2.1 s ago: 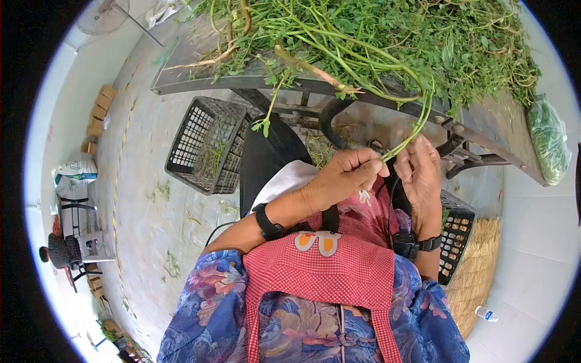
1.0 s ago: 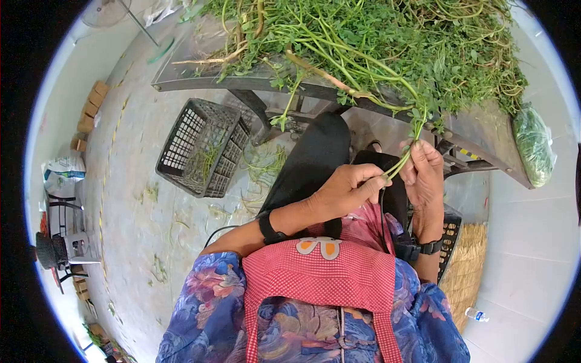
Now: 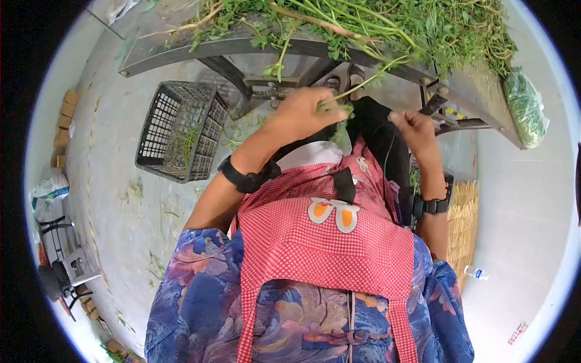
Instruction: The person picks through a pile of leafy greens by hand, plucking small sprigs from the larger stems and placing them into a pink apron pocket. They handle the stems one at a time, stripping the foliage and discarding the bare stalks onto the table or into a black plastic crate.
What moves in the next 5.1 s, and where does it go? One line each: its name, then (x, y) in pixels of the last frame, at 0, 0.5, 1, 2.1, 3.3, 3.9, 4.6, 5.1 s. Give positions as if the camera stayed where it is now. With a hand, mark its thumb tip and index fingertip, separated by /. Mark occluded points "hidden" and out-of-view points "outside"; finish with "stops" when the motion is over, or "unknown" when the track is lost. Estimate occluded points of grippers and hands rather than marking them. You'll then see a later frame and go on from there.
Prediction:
small forked green stem: (343, 95) (303, 93) (275, 94) (291, 88) (297, 88) (310, 92) (354, 97) (356, 79)
left hand: (338, 113)/(327, 114) (332, 155)/(326, 145) (266, 106)/(260, 105) (293, 102)/(290, 101) (296, 99)/(296, 102) (306, 100)/(307, 106) (348, 106)/(347, 113) (346, 82)/(351, 100)
right hand: (392, 116)/(395, 122) (411, 133)/(417, 120) (435, 146)/(444, 135) (377, 99)/(387, 99) (393, 114)/(390, 120) (421, 99)/(423, 99) (355, 101)/(356, 97) (372, 104)/(356, 99)

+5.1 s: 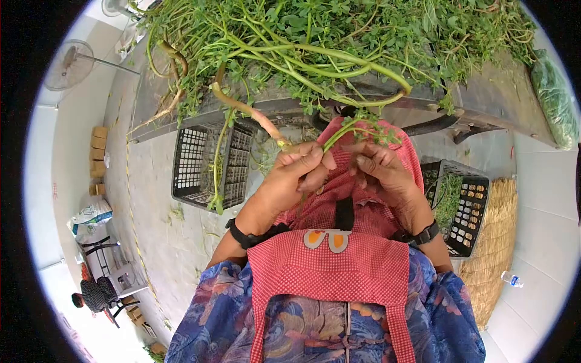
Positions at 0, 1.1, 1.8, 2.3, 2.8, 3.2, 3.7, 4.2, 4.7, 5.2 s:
small forked green stem: (332, 140) (332, 144) (334, 144) (327, 145) (334, 153) (333, 153) (330, 151) (335, 161) stops
handful of small leafy sprigs: hidden hidden hidden hidden hidden (389, 152) (379, 161) (398, 147) (399, 150) (401, 154)
left hand: (319, 149)/(330, 165) (321, 146)/(323, 166) (325, 145)/(327, 165) (313, 146)/(320, 163) (333, 161)/(339, 170) (326, 161)/(330, 167) (321, 156)/(326, 162) (327, 167)/(327, 172) (323, 166)/(325, 174) (320, 174)/(321, 177)
right hand: (359, 158)/(345, 149) (368, 146)/(366, 138) (347, 154)/(346, 146) (384, 160)/(351, 144) (350, 162)/(346, 153) (381, 131)/(370, 129) (358, 164)/(353, 164) (400, 127)/(393, 129) (353, 162)/(346, 147) (374, 132)/(375, 132)

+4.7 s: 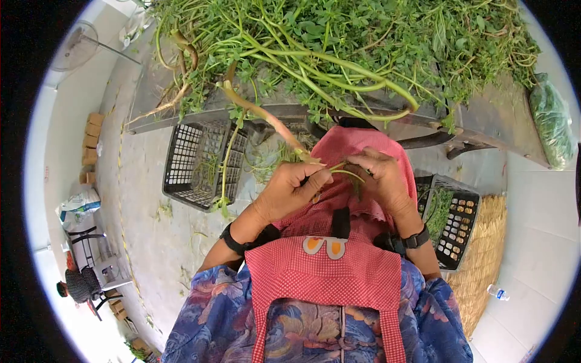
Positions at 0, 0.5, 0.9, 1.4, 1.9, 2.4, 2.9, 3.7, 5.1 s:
long branched leafy stem: (329, 99) (329, 99) (329, 99) (329, 99) (306, 71) (291, 75) (299, 99) (283, 108) (280, 125)
long curved green stem: (379, 79) (379, 79) (379, 79) (379, 79) (396, 40) outside (437, 15) (481, 19) (479, 50)
handful of small leafy sprigs: (400, 164) (401, 168) (402, 171) (418, 167) (438, 161) (402, 159) hidden hidden (402, 168)
left hand: (326, 175)/(326, 182) (324, 183)/(324, 186) (190, 153)/(186, 148) (317, 165)/(318, 154) (376, 114)/(400, 90) (372, 63)/(373, 55) (359, 150)/(376, 139) (299, 128)/(307, 145) (298, 141)/(303, 140)
right hand: (353, 172)/(348, 158) (377, 145)/(378, 145) (414, 136)/(403, 147) (416, 111)/(419, 89) (419, 74)/(411, 92) (422, 66)/(404, 83) (480, 62)/(477, 64) (496, 53)/(486, 60) (383, 142)/(376, 137)

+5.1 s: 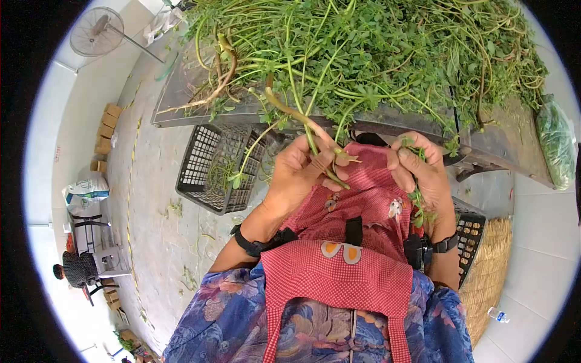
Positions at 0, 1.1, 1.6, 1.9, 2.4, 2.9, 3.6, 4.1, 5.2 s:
long branched leafy stem: (308, 133) (312, 137) (329, 145) (350, 153) (346, 147) (345, 149) (343, 152) (340, 152) (335, 152)
handful of small leafy sprigs: (416, 177) (380, 170) (434, 152) (395, 198) (388, 190) (398, 193) (398, 170) (398, 171) hidden
left hand: (325, 149)/(330, 148) (334, 168)/(343, 162) (350, 182)/(361, 166) (357, 210)/(370, 200) (352, 173)/(353, 179) (350, 176)/(353, 180) (352, 179)/(353, 176) (350, 178)/(351, 179) (343, 178)/(344, 179)
right hand: (400, 153)/(395, 149) (374, 172)/(375, 165) (414, 134)/(408, 128) (363, 155)/(357, 154) (368, 160)/(363, 160) (413, 149)/(383, 141) (375, 164)/(374, 159) (380, 162)/(380, 149) (418, 167)/(423, 145)

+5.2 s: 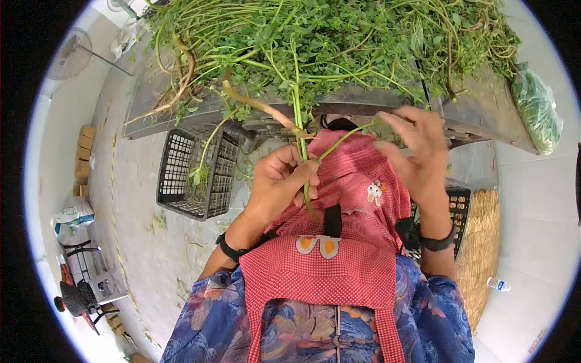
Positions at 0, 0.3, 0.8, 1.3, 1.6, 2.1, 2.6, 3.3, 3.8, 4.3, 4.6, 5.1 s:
long branched leafy stem: (301, 138) (303, 137) (302, 135) (305, 137) (302, 134) (305, 135) (295, 136) (312, 144) (340, 156) (343, 153) (350, 156) (348, 160)
left hand: (311, 163)/(313, 164) (314, 161)/(316, 163) (314, 160)/(312, 166) (317, 160)/(317, 164) (314, 158)/(316, 163) (318, 165)/(317, 171) (306, 158)/(304, 166) (321, 169)/(314, 182) (340, 181)/(339, 184) (333, 168)/(346, 168) (334, 170)/(346, 172) (343, 170)/(344, 174)
right hand: (389, 141)/(391, 117) (379, 136)/(382, 122) (411, 112)/(404, 112) (377, 128)/(376, 119) (379, 130)/(378, 122) (367, 127)/(364, 120) (409, 132)/(407, 136) (385, 164)/(386, 157) (455, 133)/(441, 146) (397, 142)/(386, 132) (386, 133)/(376, 116) (371, 143)/(366, 138)

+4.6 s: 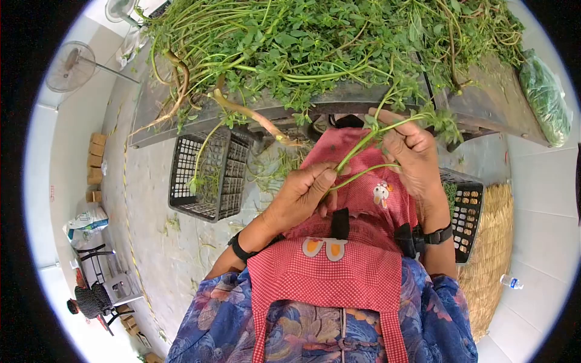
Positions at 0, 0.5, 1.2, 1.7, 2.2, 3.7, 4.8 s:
long branched leafy stem: (349, 157) (346, 162) (338, 155) (330, 147) (321, 143) (325, 144) (319, 143)
handful of small leafy sprigs: hidden hidden (388, 157) (391, 173) (373, 184) hidden hidden
left hand: (331, 173)/(346, 174) (341, 173)/(343, 176) (337, 171)/(344, 176) (330, 163)/(340, 162) (322, 154)/(336, 148) (324, 156)/(338, 151) (316, 154)/(333, 147)
right hand: (384, 133)/(374, 114) (369, 144)/(365, 138) (377, 132)/(363, 122) (381, 122)/(378, 121) (361, 163)/(355, 165) (448, 181)/(450, 169) (347, 177)/(339, 164)

